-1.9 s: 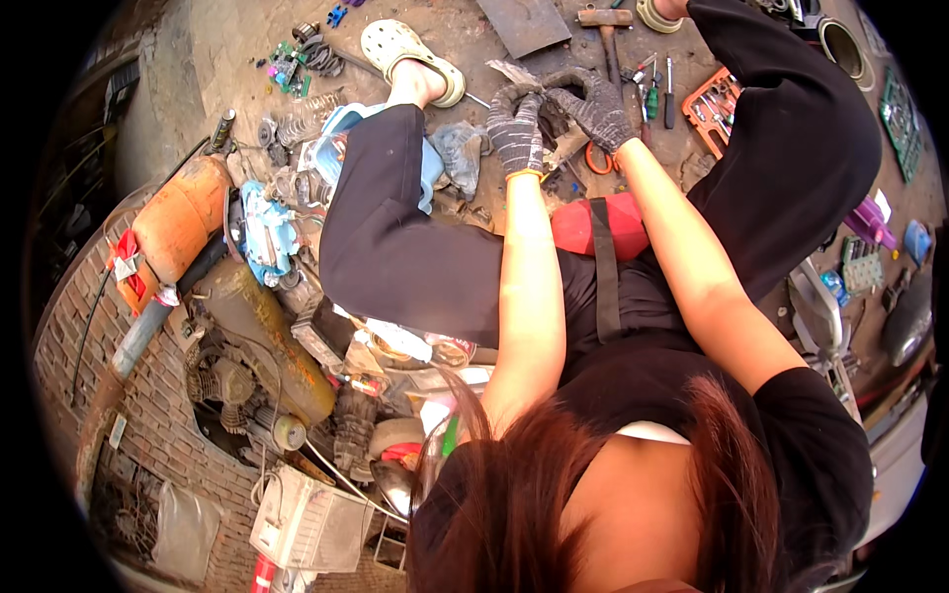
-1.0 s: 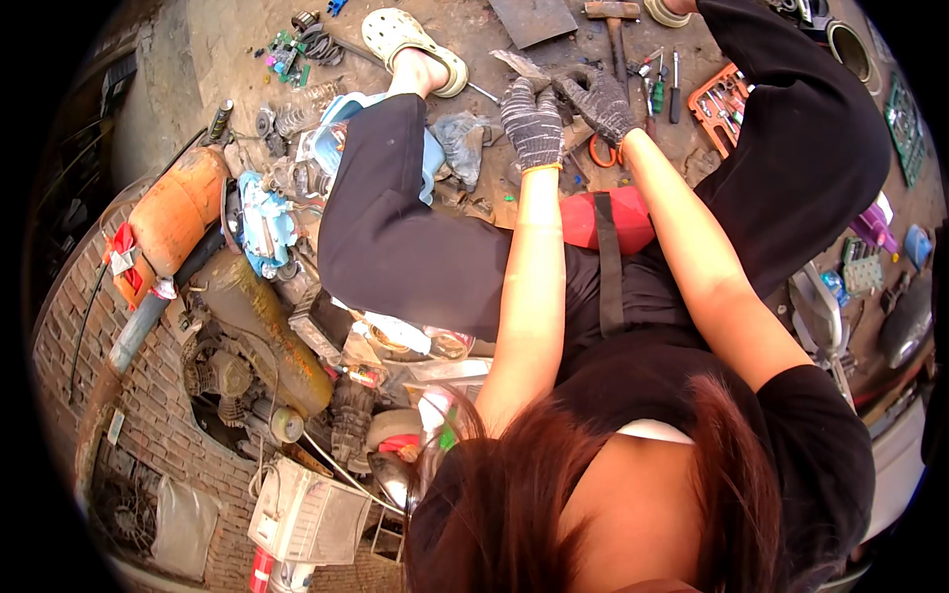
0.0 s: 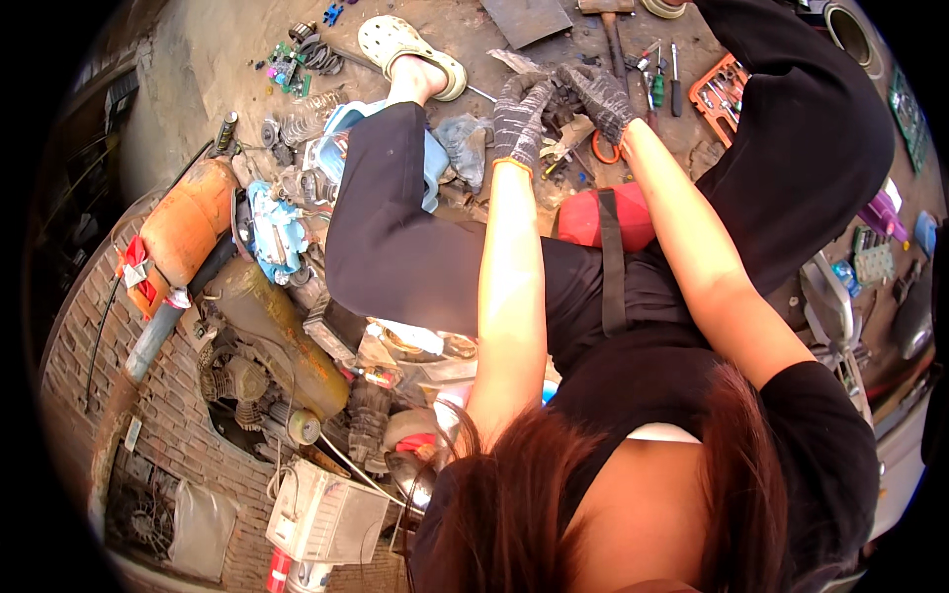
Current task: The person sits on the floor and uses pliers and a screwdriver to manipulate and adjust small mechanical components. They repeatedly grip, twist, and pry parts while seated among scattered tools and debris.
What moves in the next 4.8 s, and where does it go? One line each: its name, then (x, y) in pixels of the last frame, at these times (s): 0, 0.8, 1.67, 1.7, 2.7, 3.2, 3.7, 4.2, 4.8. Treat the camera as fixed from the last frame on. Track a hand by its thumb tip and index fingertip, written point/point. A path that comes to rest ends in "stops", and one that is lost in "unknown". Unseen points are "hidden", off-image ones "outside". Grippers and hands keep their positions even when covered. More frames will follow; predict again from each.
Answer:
pale metal bracket assembly with wired component: (549, 92) (537, 110) (521, 82) (523, 76) (512, 55) (516, 75) (511, 61) (460, 103) (546, 237)
green-handled long-nose pliers: hidden hidden outside outside outside outside outside (828, 71) (798, 307)
left hand: (545, 84)/(543, 77) (537, 92)/(539, 101) (547, 85)/(542, 76) (550, 82)/(545, 72) (536, 64)/(537, 61) (546, 78)/(545, 77) (506, 55)/(515, 57) (490, 47)/(502, 20) (604, 284)/(579, 238)
right hand: (559, 71)/(559, 73) (636, 109)/(647, 113) (663, 73)/(672, 77) (662, 66)/(672, 69) outside outside outside (815, 147)/(788, 125) (764, 368)/(770, 335)

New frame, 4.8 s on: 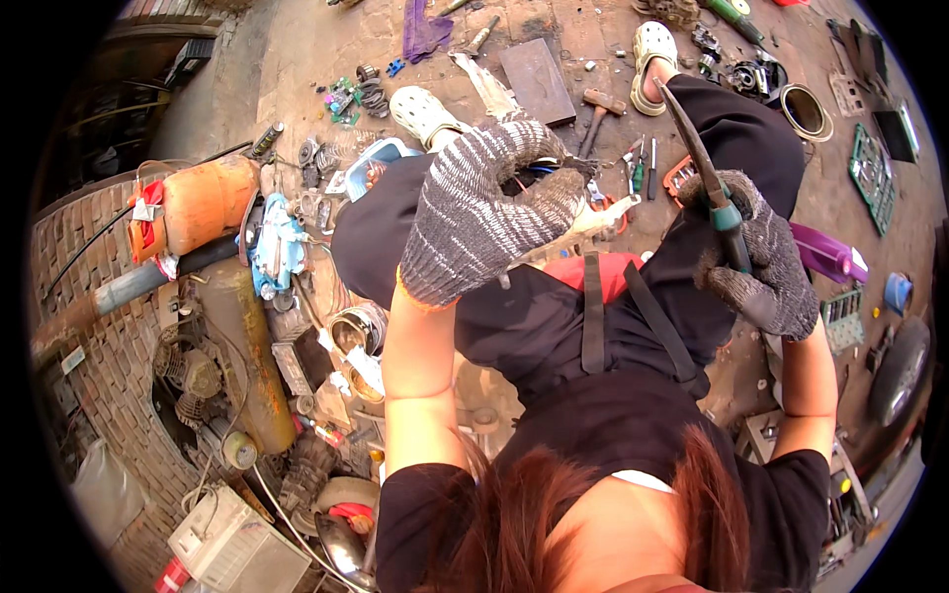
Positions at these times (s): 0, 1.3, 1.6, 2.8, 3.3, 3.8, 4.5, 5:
pale metal bracket assembly with wired component: (537, 156) (586, 173) (595, 157) (579, 148) (582, 139) (555, 133) (576, 138) (583, 142)
green-handled long-nose pliers: (721, 205) (680, 260) (685, 256) (663, 240) (632, 267) (643, 254) (633, 271) (613, 285)
left hand: (573, 193)/(557, 163) (559, 246)/(569, 201) (562, 238)/(575, 203) (557, 170)/(557, 144) (547, 158)/(548, 142) (560, 178)/(578, 150) (561, 178)/(572, 158) (547, 169)/(557, 145)
right hand: (718, 284)/(720, 277) (723, 318)/(698, 264) (724, 312)/(706, 266) (688, 287)/(683, 267) (642, 313)/(641, 297) (665, 303)/(672, 289) (649, 313)/(635, 297) (626, 327)/(613, 322)

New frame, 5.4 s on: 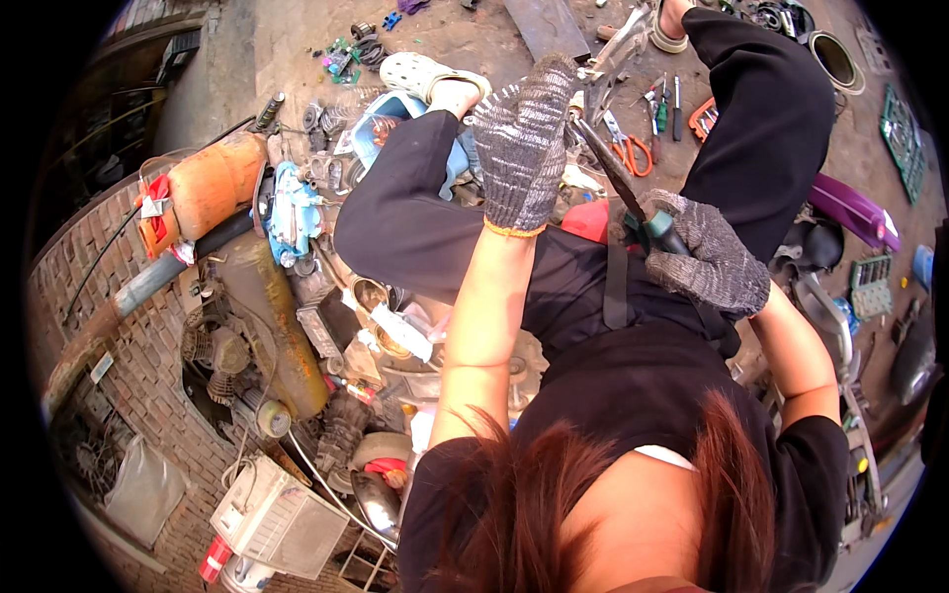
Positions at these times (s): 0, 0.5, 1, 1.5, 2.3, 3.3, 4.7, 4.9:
pale metal bracket assembly with wired component: (599, 77) (568, 63) (563, 63) (555, 63) (574, 85) (591, 96) (569, 83) (568, 83)
green-handled long-nose pliers: (647, 216) (639, 217) (643, 200) (638, 190) (616, 235) (614, 245) (633, 197) (649, 185)
left hand: (560, 109)/(568, 74) (551, 107)/(563, 85) (539, 115)/(549, 78) (529, 107)/(539, 83) (537, 116)/(541, 99) (530, 116)/(529, 119) (531, 114)/(531, 118) (557, 127)/(556, 117)
right hand: (650, 265)/(636, 232) (655, 266)/(644, 235) (655, 241)/(663, 199) (650, 232)/(656, 179) (629, 281)/(595, 267) (622, 307)/(605, 303) (623, 236)/(606, 184) (630, 222)/(618, 191)

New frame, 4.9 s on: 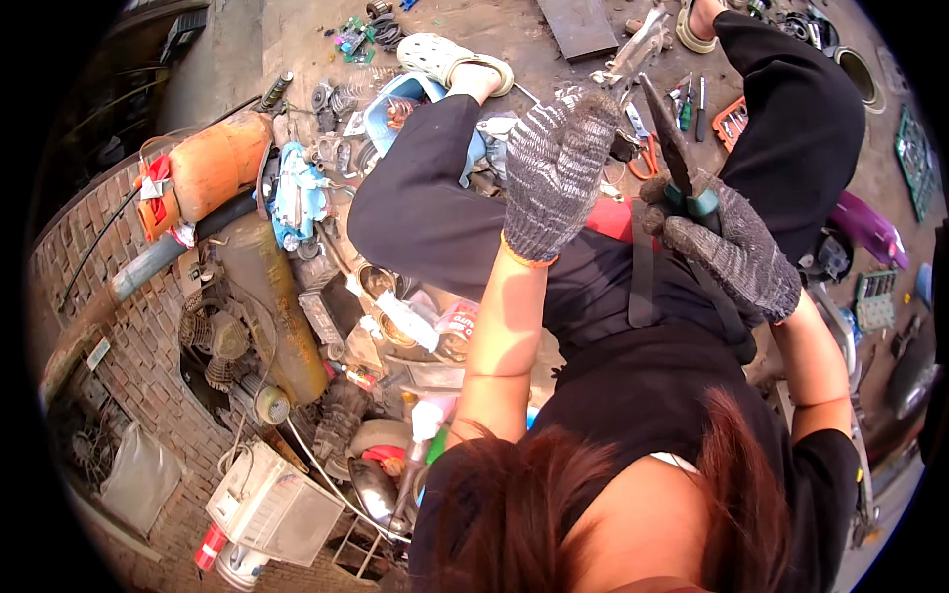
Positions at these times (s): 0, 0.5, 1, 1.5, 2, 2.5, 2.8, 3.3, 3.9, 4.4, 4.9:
pale metal bracket assembly with wired component: (620, 77) (614, 101) (610, 106) (588, 106) (601, 116) (590, 118) (586, 119) (586, 122) (592, 109) (589, 112) (601, 134)
green-handled long-nose pliers: (691, 190) (727, 154) (708, 131) (737, 134) (716, 138) (721, 143) (720, 143) (707, 139) (705, 119) outside (364, 46)
left hand: (606, 122)/(603, 111) (642, 183)/(639, 152) (627, 202)/(642, 165) (615, 167)/(612, 147) (635, 187)/(625, 152) (630, 187)/(620, 160) (626, 181)/(621, 162) (617, 171)/(612, 153) (615, 156)/(611, 137) (629, 94)/(627, 88) (648, 109)/(639, 110)
right hand: (671, 226)/(657, 192) (674, 160)/(678, 129) (678, 158)/(654, 143) (697, 161)/(677, 141) (685, 167)/(660, 151) (684, 172)/(662, 151) (686, 168)/(659, 153) (670, 173)/(654, 155) (661, 143)/(647, 132) (387, 41)/(399, 38) (367, 64)/(373, 62)

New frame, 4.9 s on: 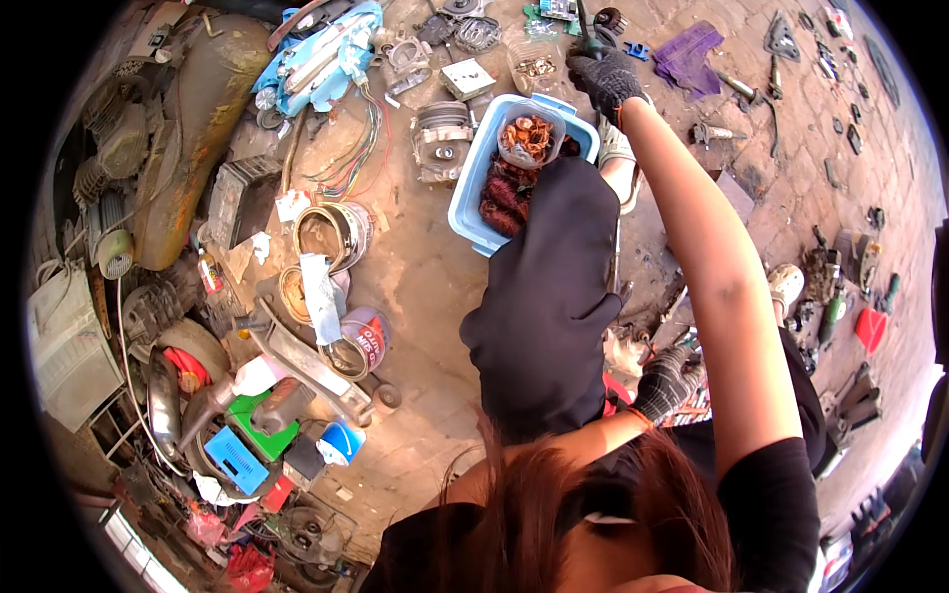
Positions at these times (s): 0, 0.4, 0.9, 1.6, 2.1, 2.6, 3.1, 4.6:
pale metal bracket assembly with wired component: (649, 338) (657, 355) (642, 354) (629, 337) (637, 307) (631, 337) (631, 332) (652, 331)
green-handled long-nose pliers: (589, 44) (687, 74) (676, 97) (607, 107) (611, 103) (603, 116) (623, 85) (790, 240)
left hand: (697, 365)/(689, 355) (702, 382)/(696, 375) (693, 408)/(690, 394) (686, 389)/(679, 376) (694, 295)/(686, 281) (665, 136)/(659, 129) (672, 141)/(668, 138) (706, 355)/(704, 344)
right hand: (569, 60)/(569, 61) (658, 85)/(655, 82) (654, 107)/(649, 104) (611, 101)/(609, 96) (617, 102)/(616, 97) (609, 108)/(607, 105) (623, 98)/(625, 83) (770, 238)/(757, 246)

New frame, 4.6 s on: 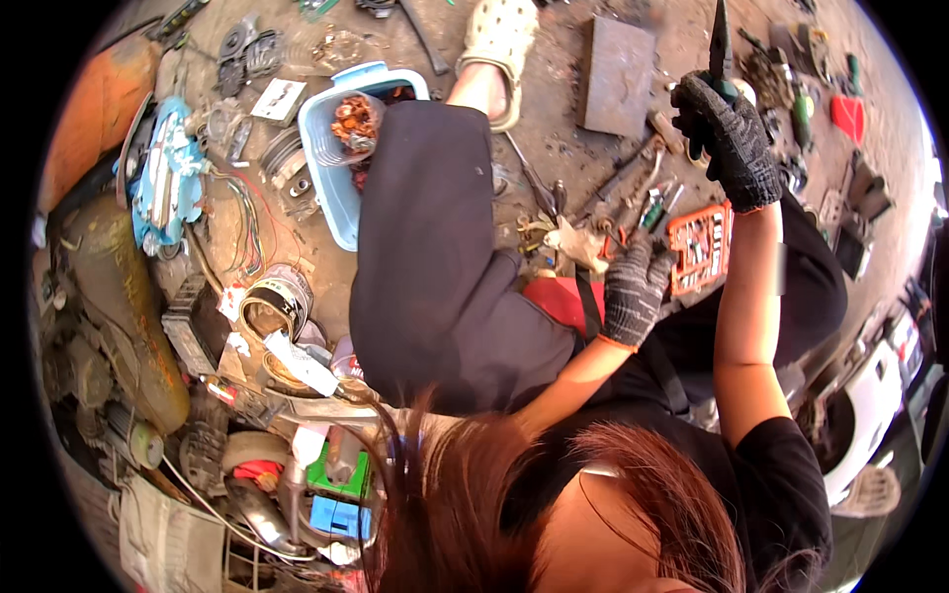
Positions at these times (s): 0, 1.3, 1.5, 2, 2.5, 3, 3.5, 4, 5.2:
pale metal bracket assembly with wired component: (596, 245) (749, 365) (745, 358) (753, 370) (745, 373) (750, 374) (743, 374) (735, 362) (722, 368)
green-handled long-nose pliers: (721, 83) (777, 361) (778, 364) (778, 385) (774, 384) (780, 368) (776, 358) (774, 371) (707, 353)
left hand: (669, 247)/(663, 234) (741, 387)/(744, 366) (735, 381)/(737, 363) (732, 393)/(746, 381) (727, 392)/(743, 389) (737, 397)/(752, 380) (735, 395)/(747, 377) (728, 375)/(734, 363) (723, 373)/(728, 340)
right hand: (691, 92)/(680, 103) (765, 372)/(751, 358) (764, 378)/(748, 365) (754, 402)/(754, 378) (750, 403)/(754, 373) (764, 383)/(753, 364) (761, 368)/(745, 360) (757, 390)/(756, 358) (692, 369)/(703, 335)

